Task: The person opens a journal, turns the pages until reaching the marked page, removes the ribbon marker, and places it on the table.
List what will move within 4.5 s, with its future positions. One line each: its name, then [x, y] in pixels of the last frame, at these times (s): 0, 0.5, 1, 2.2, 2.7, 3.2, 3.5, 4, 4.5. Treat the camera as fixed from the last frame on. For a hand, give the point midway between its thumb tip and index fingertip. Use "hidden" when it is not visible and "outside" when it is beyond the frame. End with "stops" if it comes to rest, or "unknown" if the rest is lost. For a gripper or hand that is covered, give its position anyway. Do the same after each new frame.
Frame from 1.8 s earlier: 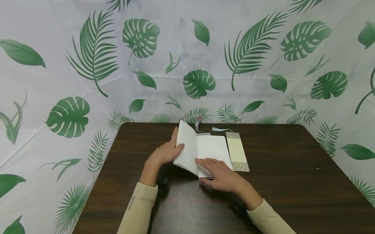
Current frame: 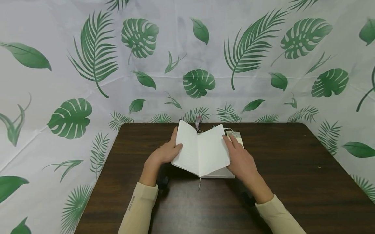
right hand: [224, 147] [204, 158] [198, 165] [212, 167] [216, 168] [221, 159] [224, 148] [209, 153] [202, 164]

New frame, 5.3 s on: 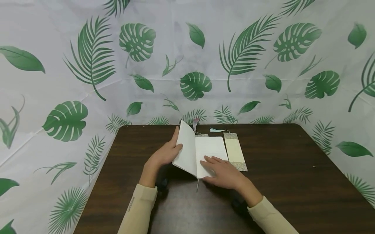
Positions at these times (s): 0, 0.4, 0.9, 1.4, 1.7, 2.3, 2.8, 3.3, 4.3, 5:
right hand: [204, 170] [208, 169] [213, 169] [215, 158] [217, 146] [196, 165] [199, 168] [209, 169] [216, 164] [215, 146]

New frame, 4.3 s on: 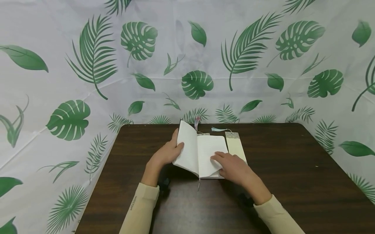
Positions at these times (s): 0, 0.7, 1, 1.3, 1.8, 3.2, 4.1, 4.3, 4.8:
right hand: [218, 164] [216, 145] [204, 156] [199, 164] [199, 166] [212, 169] [214, 170] [214, 170] [220, 163]

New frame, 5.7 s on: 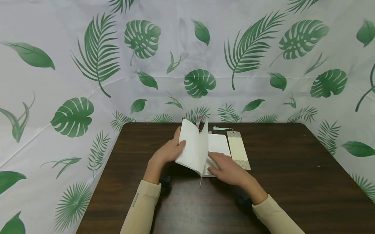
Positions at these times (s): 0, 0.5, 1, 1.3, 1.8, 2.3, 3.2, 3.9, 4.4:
right hand: [207, 160] [203, 167] [209, 167] [214, 167] [216, 166] [222, 163] [211, 159] [201, 166] [206, 167]

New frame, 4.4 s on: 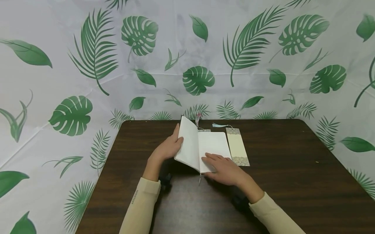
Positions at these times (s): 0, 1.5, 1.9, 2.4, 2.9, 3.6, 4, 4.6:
right hand: [205, 165] [217, 161] [222, 150] [211, 148] [201, 161] [199, 164] [211, 149] [217, 144]

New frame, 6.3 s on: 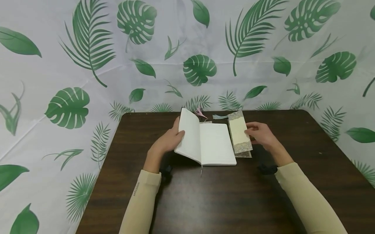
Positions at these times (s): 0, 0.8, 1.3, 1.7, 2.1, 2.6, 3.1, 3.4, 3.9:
cream bookmark with patterned ends and tassel: [239, 132] [257, 137] stops
right hand: [246, 127] [265, 132] [253, 130] [220, 139] [207, 150] [213, 158] [219, 155] [226, 139] [209, 144]

